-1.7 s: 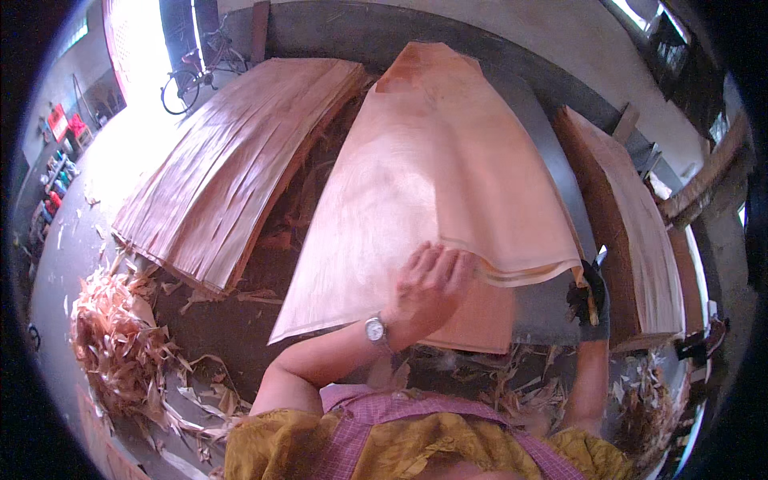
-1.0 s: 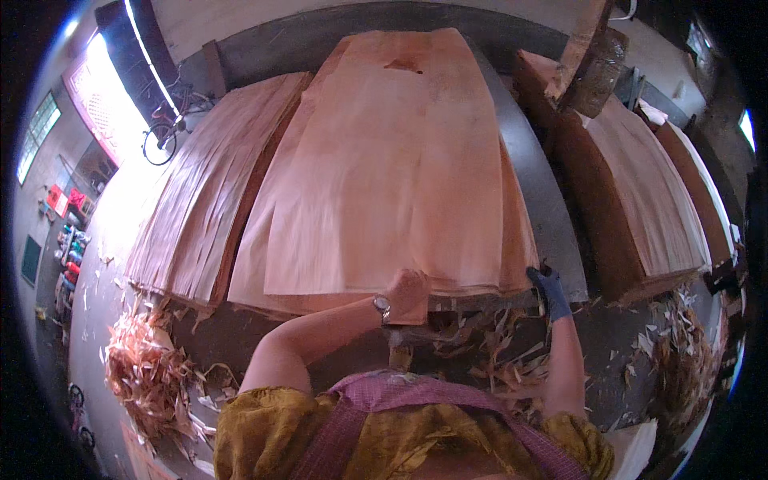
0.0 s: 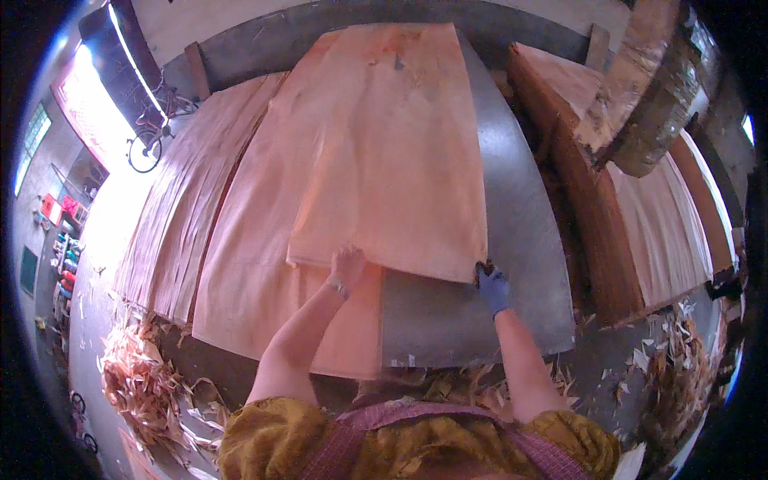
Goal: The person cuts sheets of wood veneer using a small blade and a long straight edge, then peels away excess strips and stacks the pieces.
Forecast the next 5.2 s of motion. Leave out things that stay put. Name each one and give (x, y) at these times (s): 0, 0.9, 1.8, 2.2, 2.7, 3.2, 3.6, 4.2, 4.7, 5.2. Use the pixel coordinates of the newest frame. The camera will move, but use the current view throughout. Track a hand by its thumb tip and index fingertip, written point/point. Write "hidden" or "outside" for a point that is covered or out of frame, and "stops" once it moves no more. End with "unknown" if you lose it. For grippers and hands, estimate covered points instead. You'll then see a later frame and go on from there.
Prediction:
large wood veneer sheet: (390, 150) (349, 168) (385, 187) (384, 194) (390, 226) (355, 168) stops
small cutting blade: (487, 266) (420, 330) (513, 397) (501, 402) (421, 364) (494, 425) (548, 378) (600, 315) (627, 270) (583, 184)
left hand: (356, 263)/(355, 260) (328, 294)/(330, 286) (291, 290)/(290, 287) (261, 285)/(260, 281) (277, 315)/(277, 305) (548, 458)/(545, 450) unknown
right hand: (479, 265)/(485, 271) (422, 328)/(416, 331) (508, 398)/(506, 403) (497, 402)/(498, 403) (419, 370)/(428, 359) (491, 431)/(492, 425) (535, 434)/(534, 432) (622, 370)/(619, 370) (628, 269)/(623, 268) (586, 183)/(583, 183)

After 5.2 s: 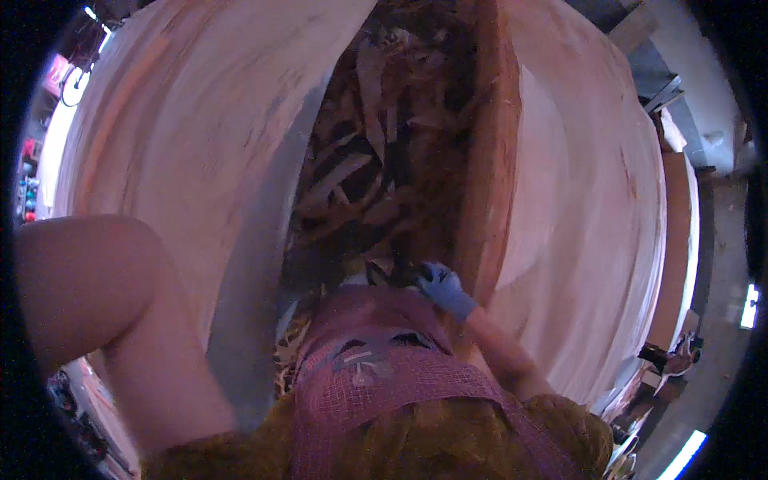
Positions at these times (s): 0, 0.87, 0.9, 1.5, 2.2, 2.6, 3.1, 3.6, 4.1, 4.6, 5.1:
small cutting blade: (414, 274) hidden hidden hidden (449, 30) outside outside outside outside (287, 33) (332, 37)
small veneer patch piece: (371, 90) (371, 90) (371, 90) (371, 90) (404, 27) outside outside outside (208, 33) (209, 133) (240, 134)
left hand: (249, 432)/(330, 327) (337, 16)/outside (337, 16)/(335, 0) (339, 15)/(326, 4) (338, 22)/(334, 7) (338, 25)/(333, 12) outside outside (157, 89)/(157, 83) (210, 195)/(210, 189) (235, 217)/(239, 221)
right hand: (416, 278)/(420, 268) (464, 121)/(459, 118) (459, 123)/(452, 120) (381, 92)/(381, 93) (437, 31)/(433, 31) outside outside outside outside (287, 34)/(267, 28) (330, 43)/(307, 38)

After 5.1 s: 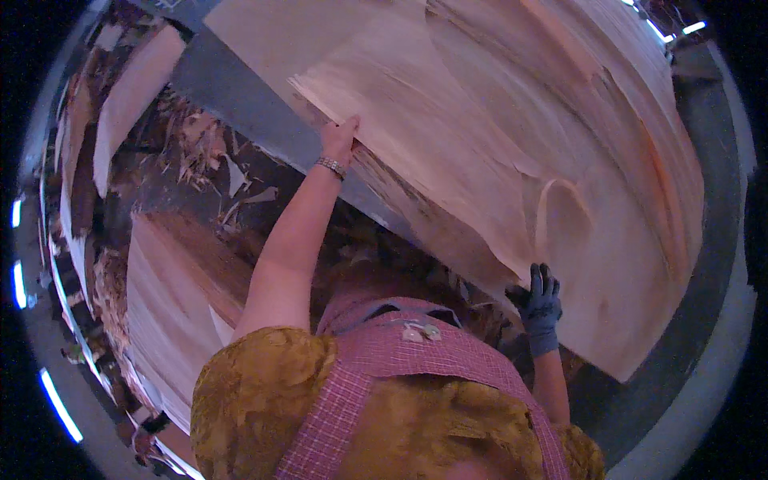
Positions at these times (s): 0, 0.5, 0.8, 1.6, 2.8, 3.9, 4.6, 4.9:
small cutting blade: (518, 292) (484, 250) (462, 274) (461, 266) (337, 98) (475, 209) (483, 157) (569, 221)
small veneer patch piece: (438, 150) (417, 150) (415, 160) (420, 142) (400, 162) stops
left hand: (356, 117)/(354, 120) (359, 117)/(359, 121) (343, 137)/(340, 145) (352, 138)/(334, 146) (334, 113)/(301, 80) (418, 158)/(421, 121) (414, 149)/(414, 108) (411, 147)/(402, 108)
right hand: (514, 286)/(531, 264) (486, 253)/(489, 236) (476, 272)/(467, 253) (465, 266)/(472, 246) (342, 106)/(339, 103) (477, 221)/(483, 202) (481, 177)/(490, 168) (547, 226)/(554, 215)

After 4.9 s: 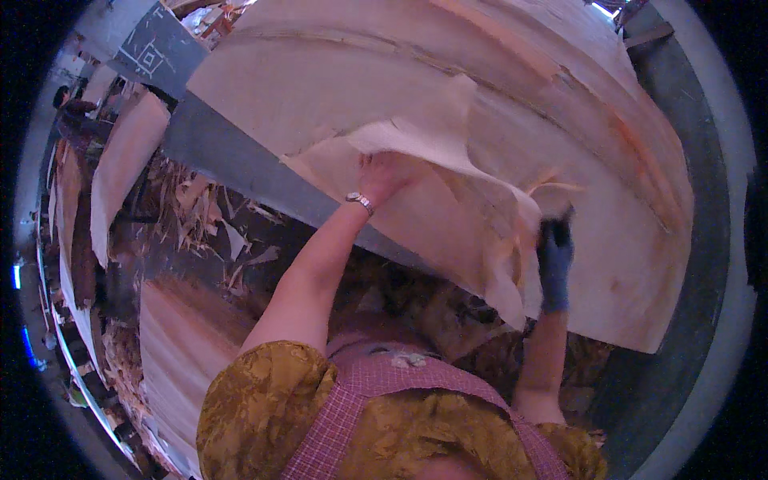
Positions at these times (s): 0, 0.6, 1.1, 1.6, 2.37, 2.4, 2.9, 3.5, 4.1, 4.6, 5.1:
small cutting blade: (566, 216) (452, 233) (433, 225) (459, 213) hidden outside outside outside (160, 87) (326, 212) (347, 208)
white tape strip: hidden hidden hidden hidden outside outside (145, 46) (144, 72) (126, 142) (300, 180) (325, 175)
left hand: (407, 183)/(392, 147) (408, 178)/(395, 140) (334, 138)/(326, 141) (163, 68)/(166, 72) (146, 21)/(152, 22) (148, 25)/(154, 26) (171, 109)/(181, 111) (134, 14)/(159, 9) (156, 69)/(167, 83) (322, 135)/(318, 132) (314, 175)/(323, 157)
right hand: (548, 226)/(552, 215) (471, 241)/(471, 231) (436, 221)/(443, 219) (453, 217)/(454, 206) outside outside outside (143, 18)/(145, 16) (150, 91)/(170, 62) (308, 212)/(314, 209) (340, 214)/(343, 211)

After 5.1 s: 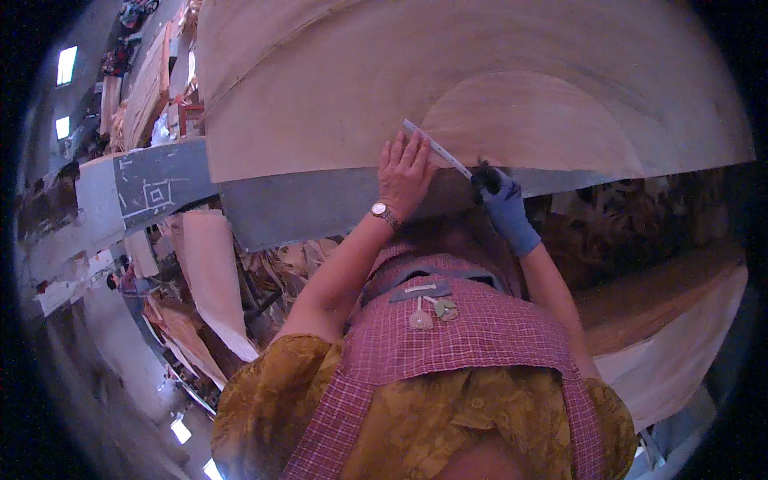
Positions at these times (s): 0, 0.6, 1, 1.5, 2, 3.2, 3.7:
small cutting blade: (484, 170) (522, 100) (602, 129) (591, 96) (629, 113) (605, 202) (604, 136)
white tape strip: (446, 156) (509, 169) (569, 175) (616, 158) (627, 125) (645, 160) (645, 160)
left hand: (429, 163)/(425, 139) (478, 122)/(479, 91) (486, 122)/(490, 86) (597, 146)/(596, 115) (602, 140)/(607, 111) (569, 77)/(555, 53) (504, 171)/(499, 169)
right hand: (482, 181)/(481, 176) (508, 116)/(505, 121) (594, 139)/(592, 134) (599, 115)/(599, 99) (630, 135)/(626, 137) (612, 218)/(608, 195) (603, 161)/(598, 156)

